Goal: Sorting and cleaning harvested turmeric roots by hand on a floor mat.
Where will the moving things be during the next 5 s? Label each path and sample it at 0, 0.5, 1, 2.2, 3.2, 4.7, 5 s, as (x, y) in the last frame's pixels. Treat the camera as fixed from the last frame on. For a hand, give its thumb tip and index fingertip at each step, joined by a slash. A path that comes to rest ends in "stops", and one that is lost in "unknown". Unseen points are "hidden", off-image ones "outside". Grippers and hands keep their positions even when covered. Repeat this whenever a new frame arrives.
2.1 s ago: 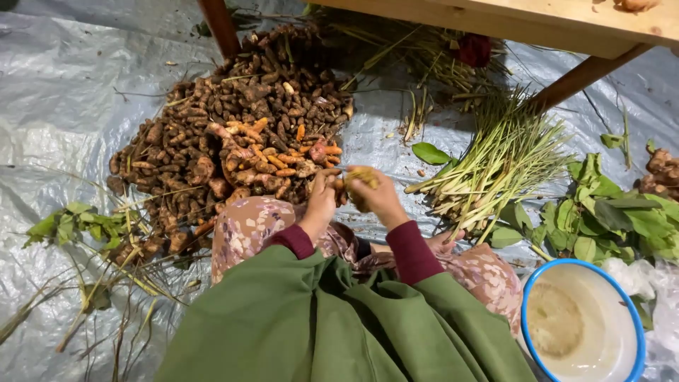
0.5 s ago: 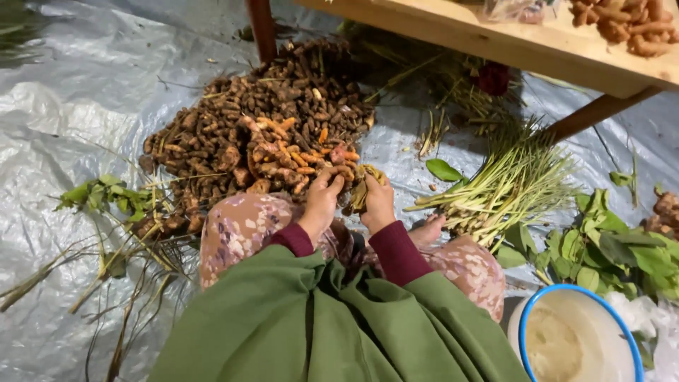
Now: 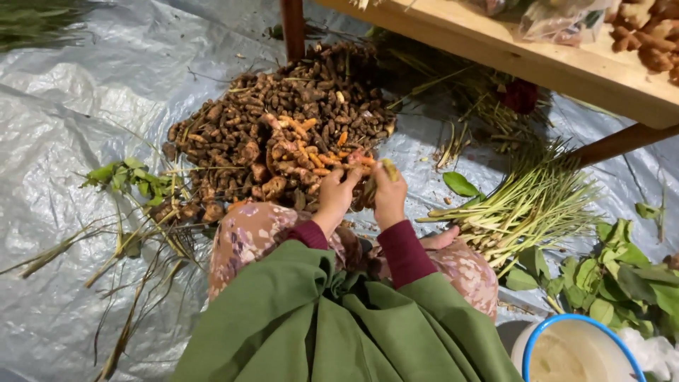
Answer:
yellow-stained wiping cloth: (382, 176) (371, 184) (399, 183) (385, 177) (349, 182) (364, 202) (356, 182)
small forked turmeric root: (360, 173) (350, 150) (381, 172) hidden (380, 161) stops
round pinkish root piece: hidden hidden (346, 179) (367, 185) hidden (351, 181) (353, 181)
left hand: (361, 171)/(357, 177) (355, 170)/(354, 153) (353, 202)/(351, 189) (370, 187)/(374, 183) (342, 165)/(346, 165) (356, 174)/(348, 168) (342, 166)/(346, 178)
right hand: (380, 163)/(378, 165) (363, 169)/(365, 175) (381, 177)/(387, 183) (389, 170)/(387, 170) (345, 181)/(357, 158) (366, 179)/(364, 182) (344, 180)/(358, 167)

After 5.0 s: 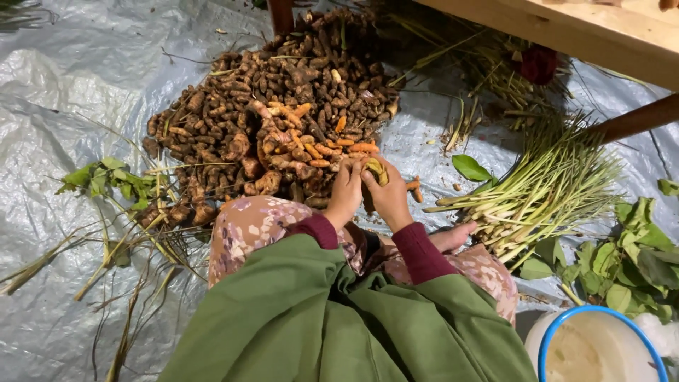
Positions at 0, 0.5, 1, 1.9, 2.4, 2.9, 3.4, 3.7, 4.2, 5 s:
yellow-stained wiping cloth: (373, 173) (390, 181) (384, 189) (439, 192) (447, 162) (373, 168) (375, 170) (394, 177) (390, 175) (396, 176)
round pinkish root piece: (371, 176) (374, 175) (371, 181) (435, 185) (437, 176) (440, 164) stops
slim orange turmeric finger: hidden hidden hidden hidden hidden (354, 166) (356, 171) (378, 180) (374, 173) (381, 170)
left hand: (359, 158)/(363, 170) (366, 161)/(381, 170) (366, 161)/(372, 167) (364, 188)/(364, 186) (323, 150)/(322, 155) (358, 171)/(359, 181) (358, 170)/(359, 172) (373, 174)/(374, 179) (380, 174)/(380, 176) (374, 170)/(374, 172)
right hand: (360, 173)/(375, 156) (404, 153)/(392, 163) (381, 162)/(381, 177) (438, 181)/(450, 179) (448, 145)/(466, 147) (363, 169)/(371, 161) (367, 171)/(376, 158) (396, 158)/(395, 167) (382, 169)/(389, 165) (407, 155)/(396, 158)

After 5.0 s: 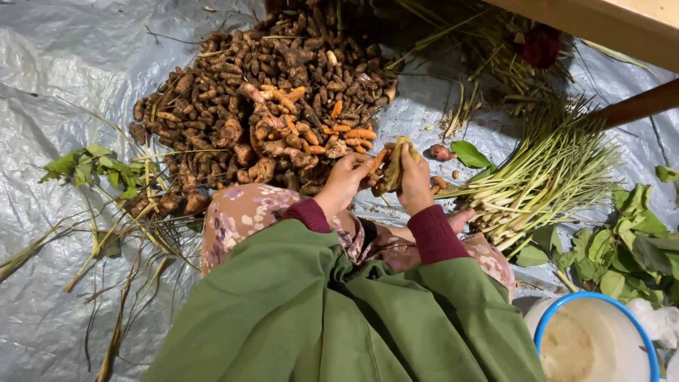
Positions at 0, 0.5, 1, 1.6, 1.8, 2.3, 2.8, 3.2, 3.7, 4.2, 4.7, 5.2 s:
yellow-stained wiping cloth: (394, 166) (391, 162) (384, 170) (450, 169) (438, 157) (386, 154) (397, 161) (371, 170) (385, 163) (389, 162) (378, 165) (391, 168)
slim orange turmeric finger: (379, 160) (374, 162) (367, 160) (441, 168) (442, 169) stops
large branched turmeric root: hidden hidden hidden (273, 121) (310, 122) (366, 155) (372, 159) (355, 146) (367, 163) (369, 163) (362, 162) (377, 164)
left hand: (371, 160)/(371, 162) (365, 160)/(368, 164) (369, 166)/(368, 178) (297, 136)/(291, 132) (315, 118)/(304, 123) (369, 165)/(368, 158) (373, 156)/(373, 152) (351, 140)/(356, 139) (366, 157)/(380, 162) (362, 157)/(365, 180) (354, 152)/(356, 178) (369, 155)/(368, 184)
right hand: (406, 144)/(394, 147) (386, 149)/(385, 144) (370, 167)/(380, 158) (450, 154)/(470, 154) (447, 136)/(448, 141) (377, 151)/(391, 129) (392, 147)/(397, 144) (364, 169)/(365, 155) (378, 159)/(381, 147) (381, 159)/(382, 151) (370, 167)/(367, 151) (403, 144)/(400, 149)

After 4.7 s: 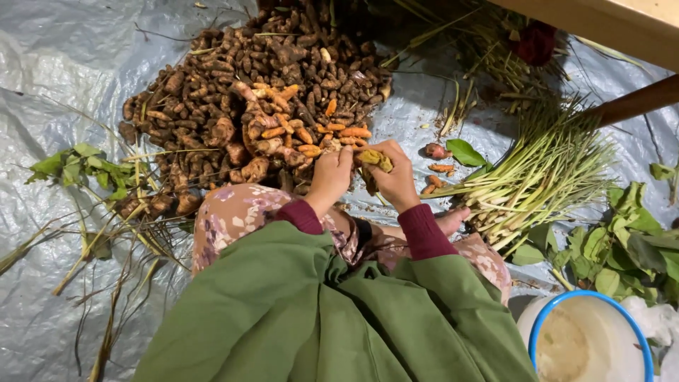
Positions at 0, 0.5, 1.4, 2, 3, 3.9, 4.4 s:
yellow-stained wiping cloth: (372, 162) (385, 166) (371, 160) (372, 157) (389, 165) (381, 157) (386, 157)
large branched turmeric root: (356, 159) (371, 162) (354, 153) (358, 161) (366, 153) (364, 163) (363, 166)
left hand: (348, 149)/(350, 175) (363, 152)/(362, 181) (345, 143)/(356, 178) (354, 140)/(352, 154) (353, 144)/(363, 156) (365, 169)/(366, 166) (356, 146)/(363, 157)
right hand: (364, 164)/(361, 149) (398, 141)/(394, 146) (358, 161)/(366, 145) (364, 154)/(368, 153) (415, 139)/(393, 133) (374, 149)/(378, 159) (382, 144)/(382, 148)

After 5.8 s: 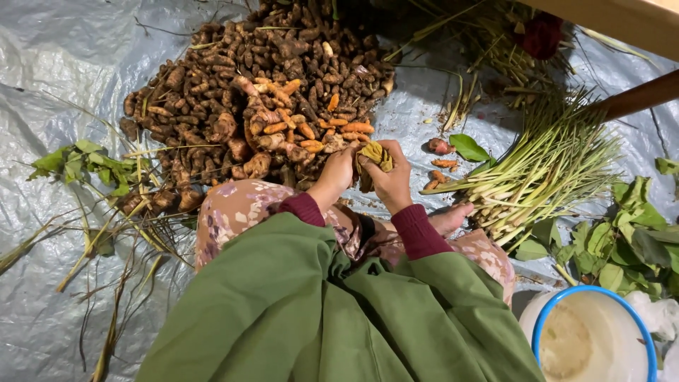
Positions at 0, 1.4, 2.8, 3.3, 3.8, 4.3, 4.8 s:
yellow-stained wiping cloth: (373, 159) (388, 171) (391, 151) (399, 150) (396, 148) (387, 158) (395, 170)
large branched turmeric root: (355, 161) (377, 167) (375, 161) (373, 150) (365, 150) (358, 145) (380, 159)
left hand: (354, 143)/(362, 161) (371, 145)/(380, 147) (370, 148)/(374, 182) (385, 153)/(354, 116) (383, 161)/(369, 140) (345, 132)/(356, 131) (382, 156)/(375, 158)
right hand: (360, 158)/(374, 145) (400, 135)/(391, 156) (384, 144)/(385, 134) (389, 139)/(396, 134) (382, 145)/(388, 135) (379, 146)/(379, 152) (393, 140)/(395, 158)

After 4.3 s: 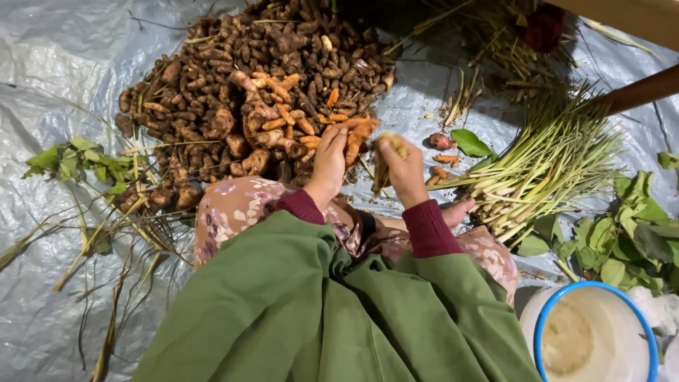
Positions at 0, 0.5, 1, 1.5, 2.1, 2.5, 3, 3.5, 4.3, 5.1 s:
yellow-stained wiping cloth: (386, 155) (393, 167) (457, 168) (472, 157) (432, 166) (436, 180) (365, 156) (396, 154) (379, 161) (367, 157)
large branched turmeric root: (356, 141) (378, 156) (443, 151) (447, 154) (447, 156) (447, 158) (452, 166) stops
knobby reddish-brown root: hidden hidden hidden (249, 108) (343, 142) (350, 138) (355, 154) (373, 154) (359, 151) (356, 151)
left hand: (343, 128)/(354, 127) (381, 152)/(374, 155) (310, 123)/(306, 112) (270, 105)/(260, 102) (338, 121)/(336, 127) (343, 124)/(345, 134) (362, 135)/(364, 142) (363, 139)/(368, 150) (362, 149)/(368, 127) (370, 131)/(333, 106)
right hand: (378, 143)/(377, 149) (391, 136)/(394, 154) (458, 147)/(470, 151) (487, 124)/(496, 137) (425, 165)/(427, 139) (441, 176)/(440, 167) (355, 154)/(359, 135) (421, 126)/(400, 130) (390, 138)/(382, 141) (365, 153)/(358, 137)

